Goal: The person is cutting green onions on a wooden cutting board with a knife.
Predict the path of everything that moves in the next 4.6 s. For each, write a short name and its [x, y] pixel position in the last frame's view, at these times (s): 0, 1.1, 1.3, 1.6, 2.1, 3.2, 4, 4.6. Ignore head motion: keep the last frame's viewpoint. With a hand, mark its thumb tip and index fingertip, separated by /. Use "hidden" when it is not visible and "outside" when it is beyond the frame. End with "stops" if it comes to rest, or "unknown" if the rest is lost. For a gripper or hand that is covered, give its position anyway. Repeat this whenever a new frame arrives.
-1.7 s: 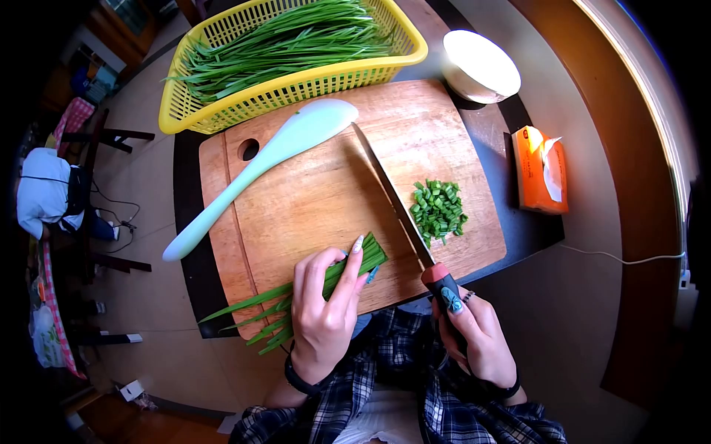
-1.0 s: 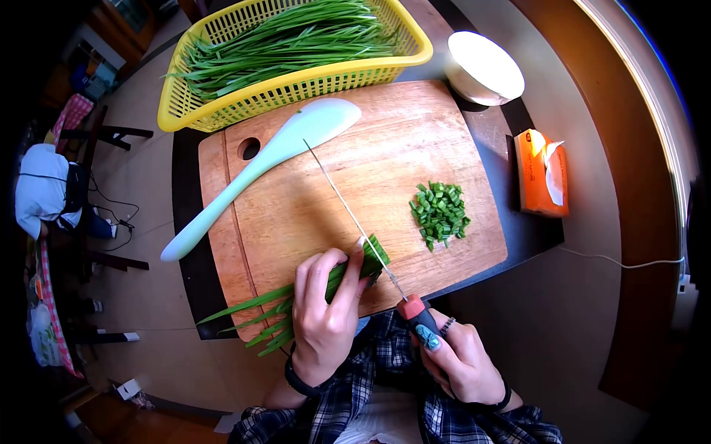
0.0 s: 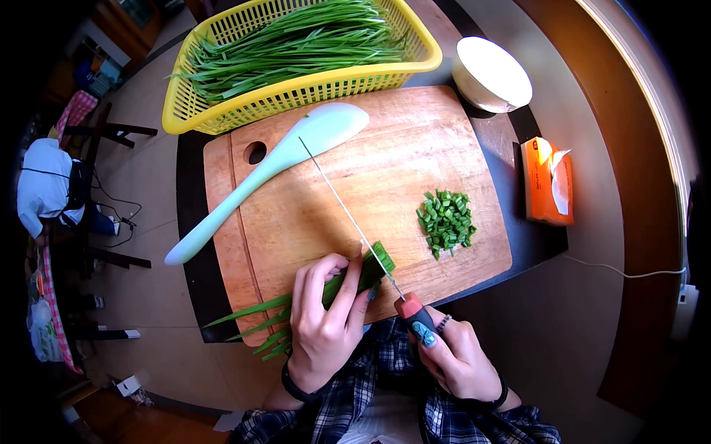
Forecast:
small bunch of green onions: [327, 292] [329, 291] [331, 290] [331, 289] [333, 292] [330, 292] [315, 300] [312, 300]

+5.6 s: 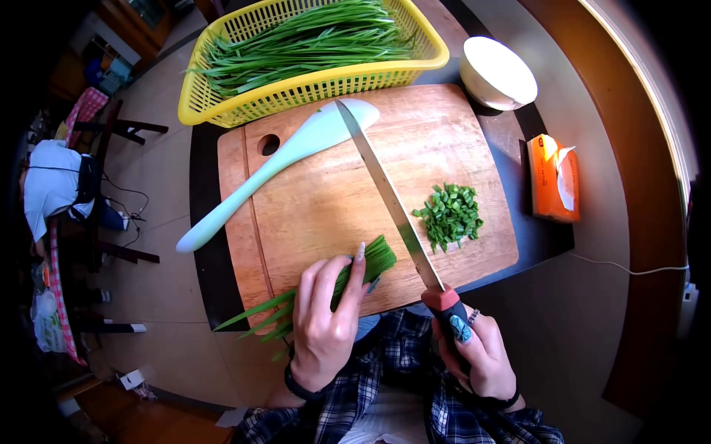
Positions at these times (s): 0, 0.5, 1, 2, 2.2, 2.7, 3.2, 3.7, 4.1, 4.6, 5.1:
kitchen knife with red and black handle: [403, 225] [390, 233] [387, 237] [394, 232] [396, 231] [425, 222] [425, 232] [442, 240] [451, 240] stops
small bunch of green onions: [319, 290] [317, 291] [320, 292] [318, 295] [318, 294] [323, 296] [344, 305] [430, 353] stops
left hand: [358, 287]/[358, 256] [362, 285]/[359, 255] [363, 283]/[359, 256] [370, 278]/[365, 254] [369, 279]/[364, 255] [378, 282]/[372, 255] [384, 296]/[382, 258] [475, 321]/[505, 266] [481, 309]/[513, 252] [481, 300]/[511, 249] [479, 289]/[507, 235]
right hand: [445, 326]/[426, 326] [431, 319]/[420, 318] [426, 333]/[417, 320] [440, 307]/[428, 325] [439, 311]/[429, 325] [461, 304]/[448, 319] [451, 325]/[455, 308] [461, 332]/[475, 312] [466, 330]/[479, 308] [462, 328]/[476, 303] [464, 325]/[477, 298]

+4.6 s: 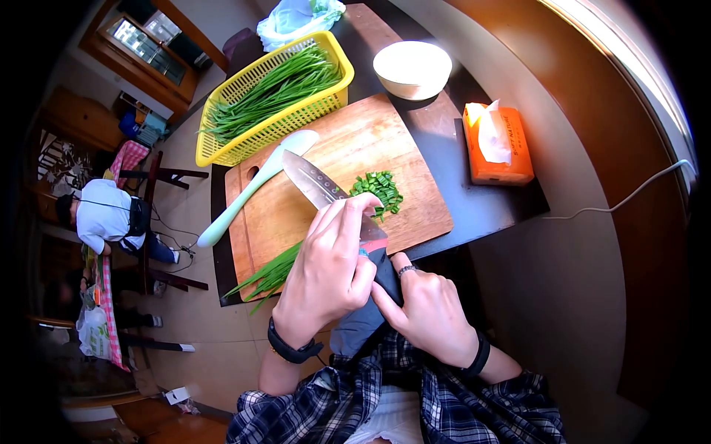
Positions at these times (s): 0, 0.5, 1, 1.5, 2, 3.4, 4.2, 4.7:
kitchen knife with red and black handle: [342, 206] [350, 207] [353, 213] [354, 216] [356, 217] [321, 224] [327, 218] [329, 222]
small bunch of green onions: [282, 265] [282, 265] [282, 265] [282, 265] [282, 265] [264, 268] stops
left hand: [360, 248]/[370, 198] [353, 237]/[361, 188] [351, 231]/[357, 184] [340, 226]/[347, 175] [310, 237]/[318, 194] [307, 258]/[304, 229] [313, 259]/[291, 224] [316, 256]/[299, 226]
right hand: [371, 284]/[395, 266] [374, 282]/[399, 262] [375, 284]/[400, 268] [376, 287]/[402, 270] [388, 288]/[398, 274] [356, 266]/[359, 288] [356, 275]/[355, 291] [360, 281]/[356, 295]

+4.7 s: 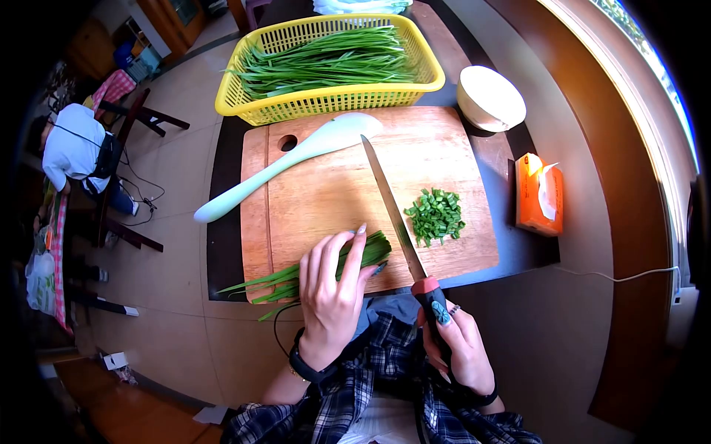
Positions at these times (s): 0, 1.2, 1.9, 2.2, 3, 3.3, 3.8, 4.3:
kitchen knife with red and black handle: [403, 236] [396, 233] [376, 233] [374, 234] [374, 231] [378, 240] [372, 235] [377, 242]
right hand: [436, 309]/[419, 321] [431, 316]/[414, 327] [409, 318]/[403, 319] [408, 320]/[399, 313] [412, 307]/[401, 315] [410, 325]/[404, 320] [410, 319]/[403, 309] [411, 308]/[404, 298]

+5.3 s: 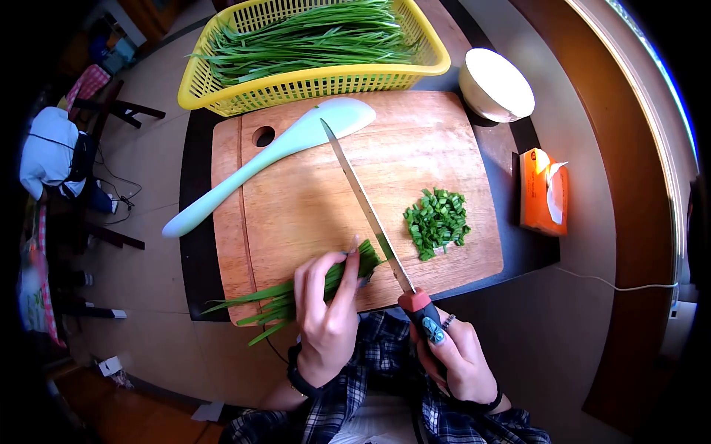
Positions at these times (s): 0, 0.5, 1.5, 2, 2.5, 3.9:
kitchen knife with red and black handle: [381, 236] [365, 245] [363, 244] [371, 230] [396, 234] [382, 249]
right hand: [423, 330]/[409, 329] [410, 340]/[402, 340] [413, 340]/[405, 336] [404, 325]/[395, 317] [428, 322]/[416, 329] [418, 354]/[412, 340]

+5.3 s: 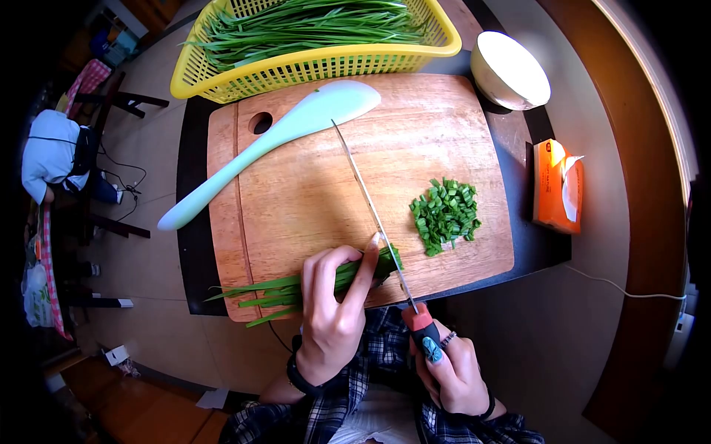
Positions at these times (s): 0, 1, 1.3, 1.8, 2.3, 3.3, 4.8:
right hand: [417, 356]/[411, 340] [415, 351]/[404, 331] [417, 346]/[406, 326] [415, 335]/[403, 317] [419, 340]/[410, 331] [415, 350]/[412, 324] [416, 343]/[414, 327]

